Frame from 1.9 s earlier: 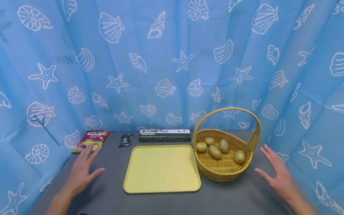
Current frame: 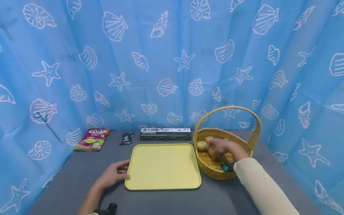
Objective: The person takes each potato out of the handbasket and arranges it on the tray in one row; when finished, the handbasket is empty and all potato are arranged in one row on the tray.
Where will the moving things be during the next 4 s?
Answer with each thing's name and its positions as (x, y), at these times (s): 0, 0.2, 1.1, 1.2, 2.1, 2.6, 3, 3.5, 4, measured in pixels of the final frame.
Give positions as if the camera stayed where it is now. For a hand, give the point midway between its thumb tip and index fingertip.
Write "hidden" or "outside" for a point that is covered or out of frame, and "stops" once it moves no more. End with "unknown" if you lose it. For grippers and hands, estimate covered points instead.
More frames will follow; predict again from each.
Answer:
potato: (213, 151) (212, 150) (198, 152) (191, 153) (146, 160) (136, 163) stops
right hand: (214, 154) (213, 151) (197, 153) (190, 153) (147, 161) (136, 163) (138, 164) (137, 165) (140, 164)

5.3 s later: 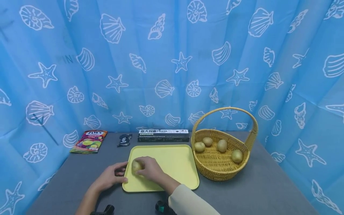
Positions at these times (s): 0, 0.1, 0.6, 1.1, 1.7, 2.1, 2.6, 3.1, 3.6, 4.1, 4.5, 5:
potato: (207, 142) (207, 142) (207, 142) (207, 142) (207, 142) (207, 142) (207, 142) (206, 142) (207, 142) (209, 139) (206, 139) (194, 144)
right hand: (138, 167) (136, 168) (136, 167) (150, 161) (187, 153) (205, 143) (209, 139) (208, 144) (208, 144) (210, 139) (205, 139) (193, 143)

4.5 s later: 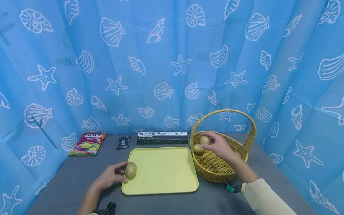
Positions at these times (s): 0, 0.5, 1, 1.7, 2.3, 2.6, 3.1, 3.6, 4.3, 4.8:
potato: (205, 141) (193, 145) (174, 151) (152, 161) (142, 168) stops
right hand: (204, 141) (192, 145) (174, 151) (152, 162) (142, 169) (144, 169) (158, 163) (181, 160) (206, 147) (203, 144)

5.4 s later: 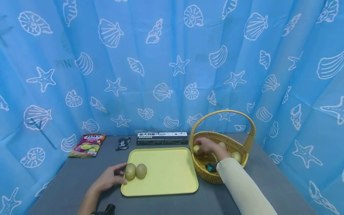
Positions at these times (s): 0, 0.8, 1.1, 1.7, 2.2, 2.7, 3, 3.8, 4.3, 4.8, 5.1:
potato: (198, 149) (203, 143) (204, 148) (186, 163) (167, 164) (154, 169) stops
right hand: (199, 149) (202, 144) (204, 149) (185, 163) (166, 164) (155, 169) (152, 169) (153, 169) (165, 163) (186, 160) (199, 157)

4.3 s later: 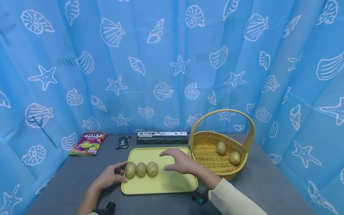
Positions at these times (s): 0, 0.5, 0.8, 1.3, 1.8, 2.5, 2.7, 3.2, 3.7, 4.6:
potato: (221, 148) (221, 148) (221, 148) (221, 148) (221, 148) (216, 149) (215, 148) (211, 142) (205, 151) (176, 165)
right hand: (165, 162) (186, 159) (199, 156) (210, 144) (213, 143) (215, 151) (214, 150) (209, 143) (203, 151) (175, 166)

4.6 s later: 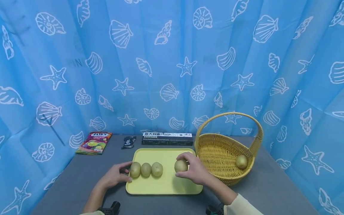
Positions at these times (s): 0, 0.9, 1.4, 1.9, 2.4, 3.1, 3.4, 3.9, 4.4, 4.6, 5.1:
potato: (181, 167) (169, 169) stops
potato: (241, 162) (241, 162) (241, 162) (241, 162) (241, 162) (241, 162) (241, 162) (241, 164) (230, 160) (227, 159) (214, 159)
right hand: (180, 168) (169, 168) (169, 168) (169, 166) (181, 154) (211, 143) (220, 149) (234, 160) (230, 164) (227, 163) (214, 160)

